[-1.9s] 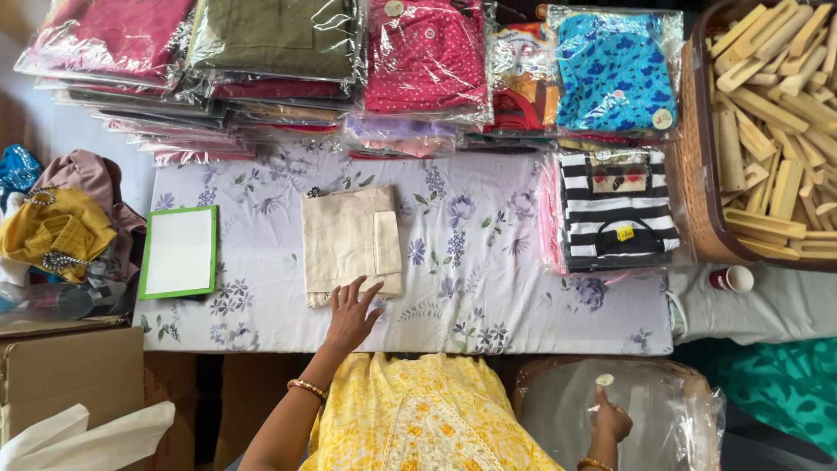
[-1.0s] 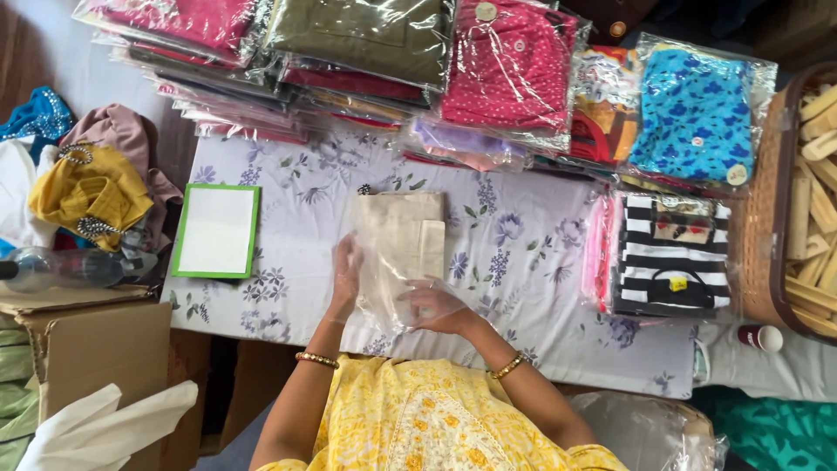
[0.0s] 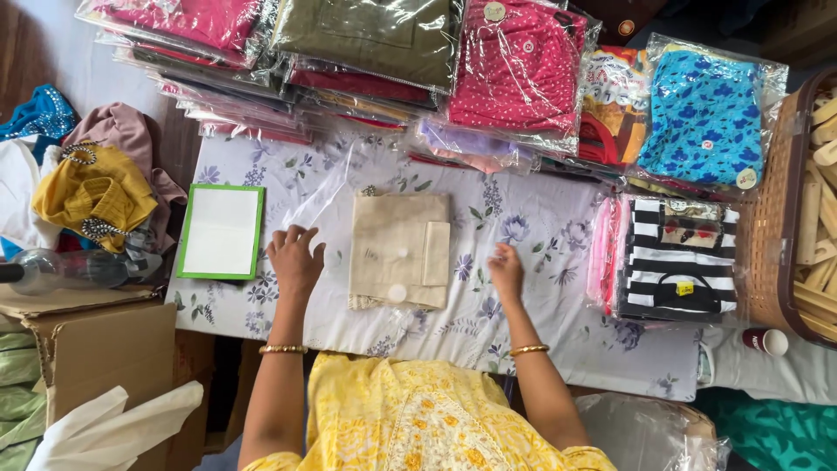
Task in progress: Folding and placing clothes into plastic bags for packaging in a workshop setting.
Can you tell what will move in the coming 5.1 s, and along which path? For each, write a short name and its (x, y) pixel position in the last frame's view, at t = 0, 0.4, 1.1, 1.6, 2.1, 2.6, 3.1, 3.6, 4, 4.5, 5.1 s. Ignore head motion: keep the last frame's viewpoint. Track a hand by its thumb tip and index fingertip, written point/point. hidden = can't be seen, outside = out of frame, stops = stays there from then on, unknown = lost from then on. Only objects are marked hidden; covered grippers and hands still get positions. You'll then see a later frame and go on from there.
folded beige trousers: (400, 250) (402, 251) (507, 275) (589, 290) (460, 263) (461, 263) (445, 250) (431, 259) (432, 253) (462, 251) (463, 247)
clear plastic bag: (373, 233) (363, 251) (389, 259) (435, 281) (421, 308) (421, 308) (421, 308) (421, 308) (450, 276) (434, 277) (434, 277)
left hand: (322, 247)/(316, 231) (356, 292)/(347, 250) (391, 293)/(382, 250) (455, 279)/(422, 240) (381, 242)/(393, 242) (422, 253)/(413, 249) (395, 252)/(380, 216) (385, 259)/(374, 239) (395, 278)/(381, 263) (391, 275)/(390, 259) (375, 235)/(370, 215)
right hand: (490, 259)/(499, 244) (433, 271)/(451, 248) (524, 291)/(528, 270) (567, 286)/(580, 253) (471, 293)/(485, 274) (473, 264)/(494, 252) (469, 262)/(492, 242) (467, 271)/(499, 262) (488, 233)/(487, 227) (424, 291)/(421, 259) (444, 266)/(441, 253)

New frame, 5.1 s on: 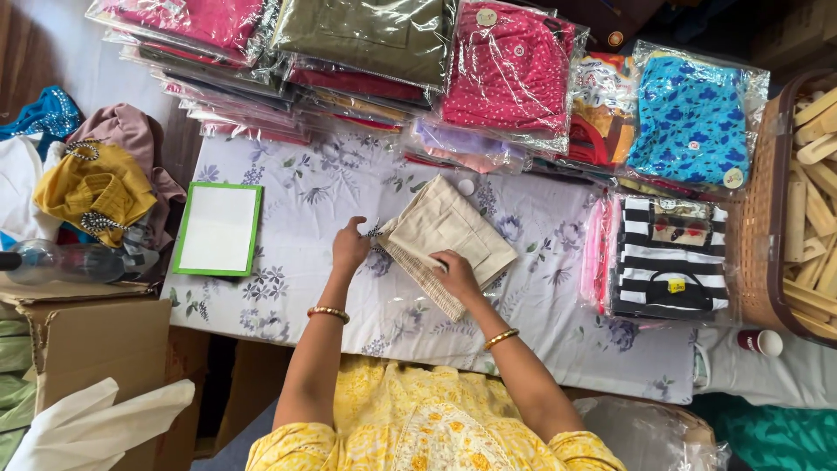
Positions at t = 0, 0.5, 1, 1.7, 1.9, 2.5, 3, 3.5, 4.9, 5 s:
folded beige trousers: (447, 243) (448, 243) (451, 239) (442, 249) (439, 254) (465, 254) (494, 263) (505, 279) (465, 295) (465, 292)
clear plastic bag: (418, 272) (418, 272) (418, 272) (418, 272) (418, 272) (415, 266) (374, 247) (379, 254) stops
left hand: (366, 238)/(362, 219) (386, 221)/(387, 208) (406, 233)/(427, 237) (420, 266)/(402, 264) (428, 266)/(421, 262) (411, 308)/(422, 268) (404, 287)/(391, 256) (426, 294)/(424, 289) (424, 278)/(427, 268) (418, 272)/(422, 265)
right hand: (434, 268)/(431, 255) (457, 243)/(455, 231) (429, 271)/(431, 250) (468, 244)/(483, 221) (465, 252)/(478, 231) (473, 276)/(488, 244) (502, 290)/(521, 257) (511, 306)/(531, 271) (475, 317)/(479, 276) (475, 315)/(482, 274)

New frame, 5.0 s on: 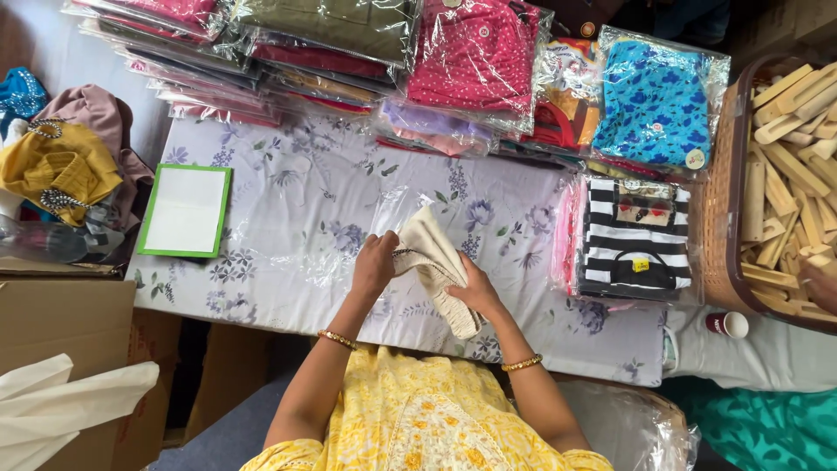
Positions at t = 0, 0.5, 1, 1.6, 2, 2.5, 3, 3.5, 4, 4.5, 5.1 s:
folded beige trousers: (435, 267) (423, 268) (408, 267) (383, 250) (381, 247) (379, 241) (373, 234) (376, 242) (373, 251) (395, 264) (388, 249)
clear plastic bag: (344, 220) (324, 213) (333, 215) (337, 210) (357, 214) (339, 210) (329, 204) (327, 212) (327, 215) (362, 231) (362, 224)
left hand: (389, 247)/(393, 241) (388, 250)/(398, 231) (381, 263)/(408, 232) (384, 277)/(414, 245) (382, 278)/(403, 248) (389, 289)/(406, 259) (385, 309)/(408, 283) (368, 293)/(373, 271) (356, 291)/(334, 284) (359, 291)/(346, 278) (385, 314)/(369, 312)
right hand: (445, 289)/(453, 250) (433, 292)/(437, 252) (422, 290)/(426, 248) (395, 272)/(411, 234) (420, 265)/(413, 249) (368, 277)/(362, 255) (379, 242)/(381, 207) (366, 247)/(370, 211) (417, 219)/(426, 195) (439, 241)/(445, 242) (443, 272)/(451, 267)

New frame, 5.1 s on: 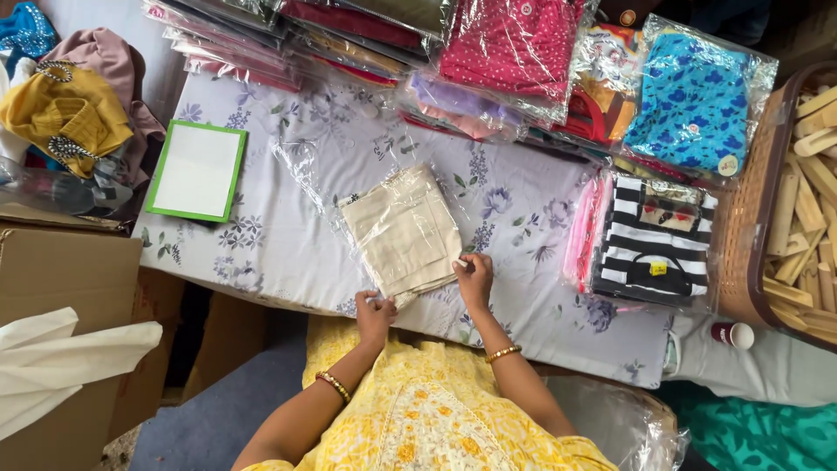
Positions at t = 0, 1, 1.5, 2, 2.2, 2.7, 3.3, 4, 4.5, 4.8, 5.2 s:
folded beige trousers: (402, 234) (398, 223) (381, 197) (371, 191) (365, 192) (361, 197) (361, 199) (370, 193) (369, 192) (373, 193) (383, 219)
left hand: (393, 299)/(378, 296) (414, 265)/(422, 256) (416, 269)/(427, 255) (409, 280)/(431, 253) (416, 295)/(438, 273) (419, 295)/(440, 273) (412, 283)/(412, 262) (357, 267)/(335, 254) (339, 264)/(314, 239) (349, 268)/(343, 248) (349, 307)/(359, 284)
right hand: (455, 262)/(464, 257) (425, 270)/(427, 260) (413, 241)/(410, 233) (406, 249)/(395, 247) (402, 241)/(393, 231) (394, 250)/(393, 227) (394, 245)/(396, 217) (455, 206)/(462, 190) (454, 217)/(455, 199) (455, 212)/(449, 206) (467, 254)/(463, 251)

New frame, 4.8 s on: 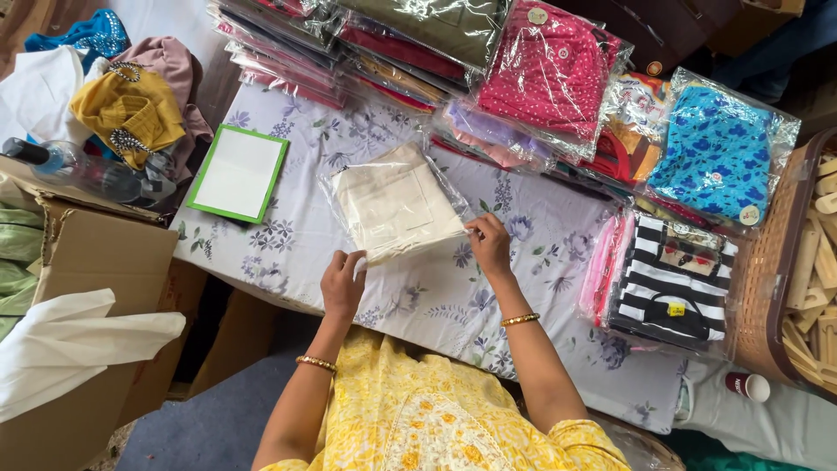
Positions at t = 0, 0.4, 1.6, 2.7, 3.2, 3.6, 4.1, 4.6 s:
folded beige trousers: (396, 204) (401, 231) (415, 232) (408, 227) (411, 236) (410, 239) (411, 235) (411, 243)
clear plastic bag: (398, 204) (402, 234) (414, 236) (409, 230) (411, 239) stops
left hand: (365, 272)/(363, 252) (359, 312)/(372, 289) (368, 261)/(349, 231) (403, 223)/(396, 193) (391, 231)/(384, 201) (355, 280)/(349, 288) (364, 269)/(349, 262) (360, 259)/(349, 255)
right hand: (472, 231)/(468, 224) (477, 275)/(474, 271) (464, 263)/(466, 249) (413, 219)/(428, 189) (435, 228)/(443, 206) (469, 287)/(472, 288) (459, 273)/(466, 266) (458, 264)/(463, 258)

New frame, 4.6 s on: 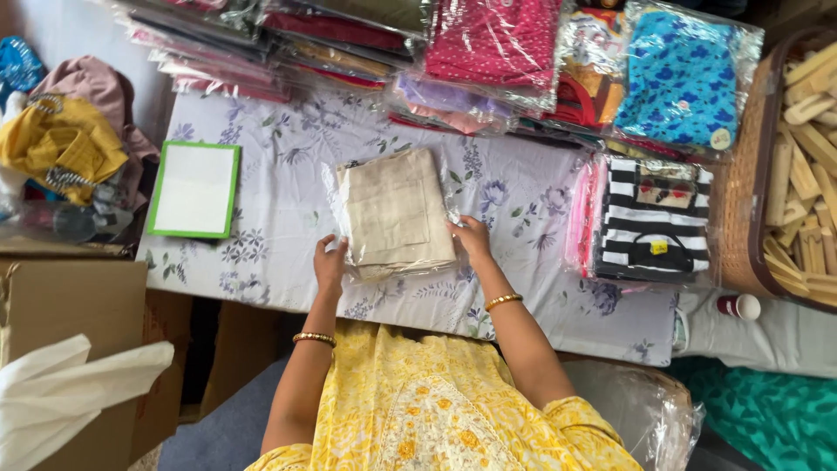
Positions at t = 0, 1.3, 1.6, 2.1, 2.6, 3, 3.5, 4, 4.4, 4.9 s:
folded beige trousers: (396, 213) (676, 218) (682, 223) (518, 57) outside outside outside stops
clear plastic bag: (395, 215) (674, 219) (680, 223) (521, 54) outside outside outside stops
mustard yellow garment: (60, 147) (60, 147) (60, 147) (60, 147) (60, 147) (60, 147) (60, 147) (77, 151) (68, 99) (475, 276)
left hand: (346, 240)/(335, 237) (606, 242)/(603, 206) (613, 225)/(608, 195) (430, 99)/(420, 51) outside outside outside (107, 176)/(95, 179) (208, 142)/(203, 142) (523, 296)/(517, 289)
right hand: (447, 226)/(452, 219) (735, 258)/(757, 249) (736, 267)/(757, 258) (593, 112)/(617, 94) (437, 5)/outside outside outside (440, 178)/(450, 165) (449, 200)/(455, 184) (475, 277)/(476, 254)

